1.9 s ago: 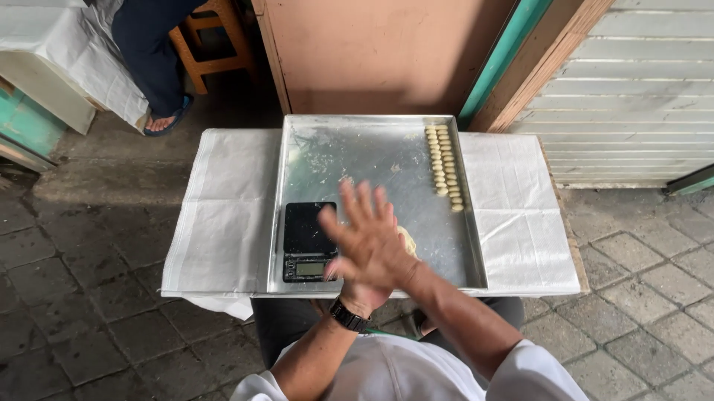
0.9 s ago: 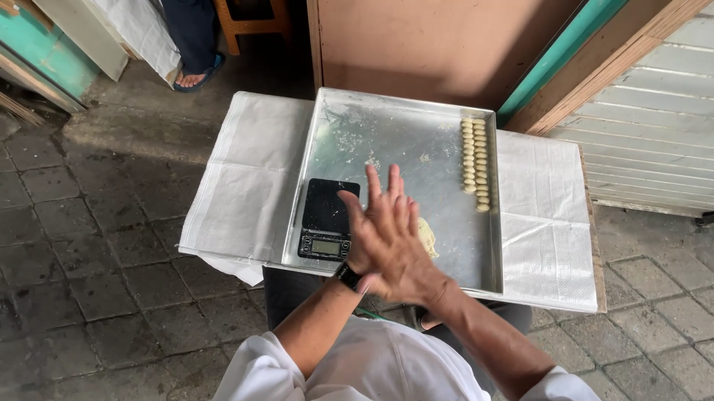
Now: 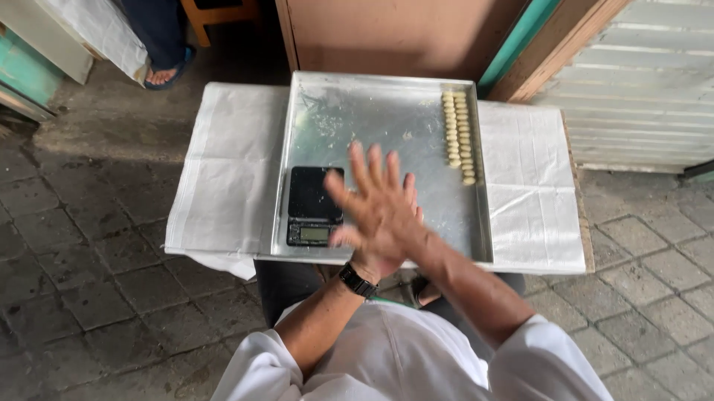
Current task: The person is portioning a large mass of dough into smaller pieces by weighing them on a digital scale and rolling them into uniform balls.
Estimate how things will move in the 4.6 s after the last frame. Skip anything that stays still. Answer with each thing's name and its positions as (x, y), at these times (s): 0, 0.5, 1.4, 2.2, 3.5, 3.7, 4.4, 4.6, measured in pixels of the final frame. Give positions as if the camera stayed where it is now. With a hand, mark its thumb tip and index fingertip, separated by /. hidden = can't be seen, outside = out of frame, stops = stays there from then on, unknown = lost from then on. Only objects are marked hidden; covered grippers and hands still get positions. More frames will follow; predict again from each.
left hand: (346, 211)/(381, 174) (314, 186)/(364, 148) (335, 209)/(350, 158) (335, 180)/(376, 144) (337, 213)/(367, 157) (335, 243)/(367, 171) (364, 220)/(370, 164) (356, 213)/(381, 165)
right hand: (328, 242)/(323, 175) (352, 222)/(360, 158) (332, 286)/(319, 217) (321, 277)/(306, 197) (335, 278)/(317, 208) (328, 262)/(318, 195) (333, 253)/(324, 190) (329, 280)/(308, 215)

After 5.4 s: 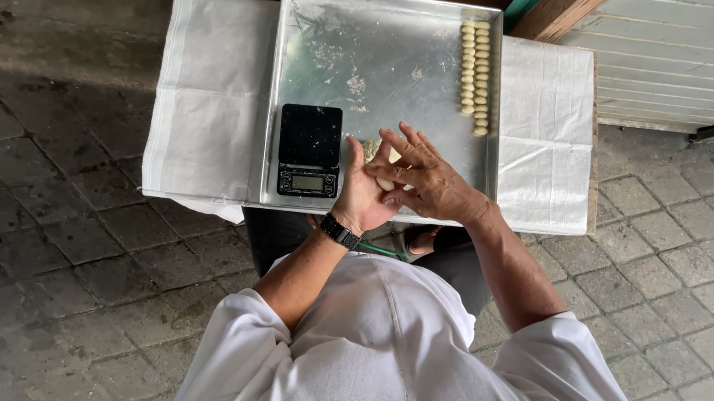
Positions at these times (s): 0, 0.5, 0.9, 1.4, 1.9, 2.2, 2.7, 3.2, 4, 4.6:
small oval dough piece: (386, 184) (411, 167) (453, 173) (472, 116) stops
left hand: (343, 138)/(393, 125) (414, 177)/(413, 162) (452, 172)/(446, 169) (467, 120)/(469, 117) (461, 123)/(462, 117) (462, 124)/(464, 119) (462, 118)/(460, 118) (403, 129)/(406, 122) (394, 199)/(399, 185) (368, 234)/(366, 194)
right hand: (383, 204)/(372, 174) (411, 183)/(411, 160) (445, 182)/(464, 145) (484, 194)/(497, 170) (473, 199)/(481, 181) (470, 197)/(478, 179) (469, 198)/(477, 179) (459, 189)/(459, 178) (429, 188)/(429, 181) (431, 191)/(430, 182)

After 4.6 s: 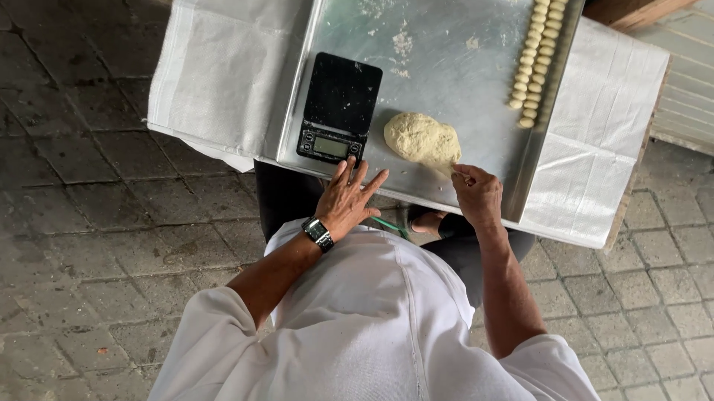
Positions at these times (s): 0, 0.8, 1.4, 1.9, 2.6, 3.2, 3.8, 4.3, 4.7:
small lump of dough: hidden (491, 184) (446, 193) (413, 200) (343, 104) stops
left hand: (381, 213)/(386, 170) (424, 210)/(430, 185) (409, 201)/(422, 198) (392, 188)/(404, 187) (344, 108)/(340, 100) (310, 84)/(308, 70) (308, 90)/(308, 76) (309, 92)/(308, 78) (343, 114)/(342, 99)
right hand: (455, 178)/(455, 168) (480, 191)/(486, 169) (409, 206)/(408, 195) (390, 198)/(388, 184) (404, 189)/(404, 179) (416, 182)/(413, 175) (417, 183)/(415, 175) (447, 177)/(448, 177) (449, 175)/(456, 176)

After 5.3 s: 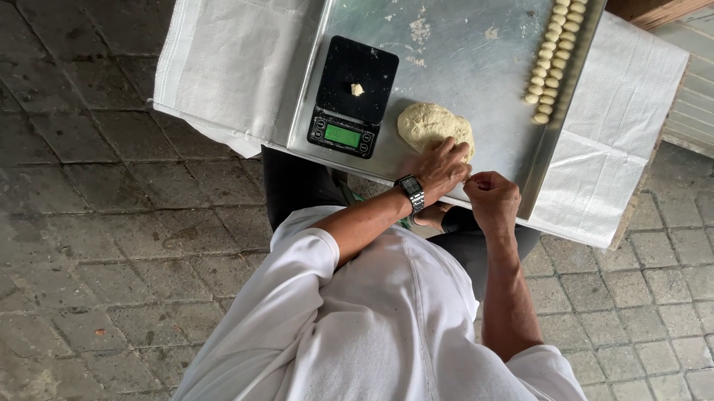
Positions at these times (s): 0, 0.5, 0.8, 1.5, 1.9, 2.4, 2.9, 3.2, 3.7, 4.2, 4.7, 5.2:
left hand: (462, 167)/(453, 174) (414, 194)/(427, 174) (354, 177)/(360, 158) (322, 136)/(321, 120) (346, 103)/(348, 87) (348, 94)/(350, 79) (344, 96)/(346, 80) (351, 93)/(353, 77) (345, 95)/(347, 79) (332, 94)/(333, 77) (330, 91)/(332, 76) (360, 108)/(355, 80)
right hand: (469, 181)/(473, 178) (416, 131)/(422, 120) (383, 89)/(378, 85) (432, 151)/(438, 158) (459, 160)/(454, 170) (457, 162)/(454, 170) (463, 162)/(465, 164) (461, 170)/(474, 161) (460, 170)/(464, 166) (479, 183)/(480, 172) (416, 134)/(418, 124) (410, 101)/(398, 97)

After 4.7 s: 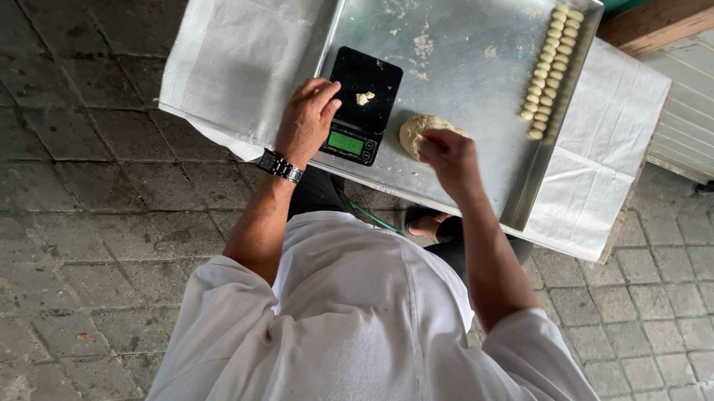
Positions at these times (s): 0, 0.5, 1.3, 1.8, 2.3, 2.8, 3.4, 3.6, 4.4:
left hand: (338, 99)/(341, 85) (365, 117)/(362, 90) (428, 159)/(444, 146) (418, 119)/(443, 88) (420, 132)/(477, 109) (390, 118)/(467, 81) (387, 103)/(447, 58) (405, 112)/(479, 88) (406, 95)/(478, 62)
right hand: (419, 144)/(421, 134) (414, 112)/(403, 108) (449, 116)/(456, 86) (400, 196)/(423, 114) (387, 200)/(419, 108) (451, 203)/(491, 104) (390, 257)/(416, 175) (435, 184)/(470, 92) (428, 178)/(445, 83)

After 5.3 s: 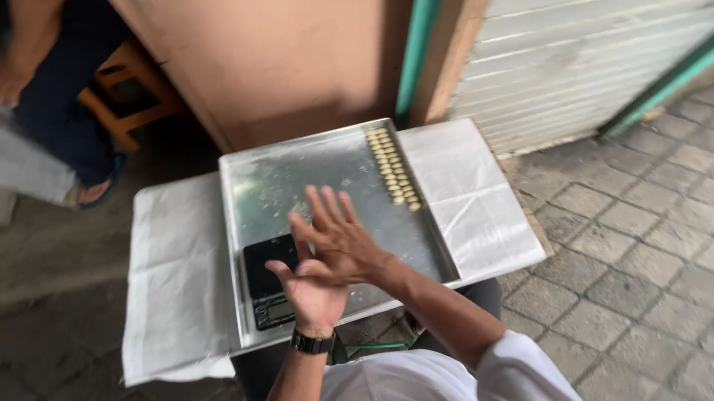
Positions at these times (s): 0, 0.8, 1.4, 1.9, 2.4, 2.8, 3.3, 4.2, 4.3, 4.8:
left hand: (269, 260)/(298, 216) (264, 262)/(295, 217) (302, 330)/(280, 278) (276, 259)/(310, 220) (266, 267)/(293, 226) (255, 262)/(284, 217) (266, 256)/(290, 222) (284, 291)/(309, 239) (271, 286)/(301, 237) (258, 280)/(292, 231)
right hand: (300, 272)/(289, 213) (296, 287)/(277, 232) (286, 318)/(264, 251) (292, 293)/(272, 237) (305, 291)/(294, 232) (304, 303)/(286, 244) (287, 366)/(259, 296) (274, 359)/(244, 289) (291, 308)/(277, 244) (299, 306)/(283, 245)

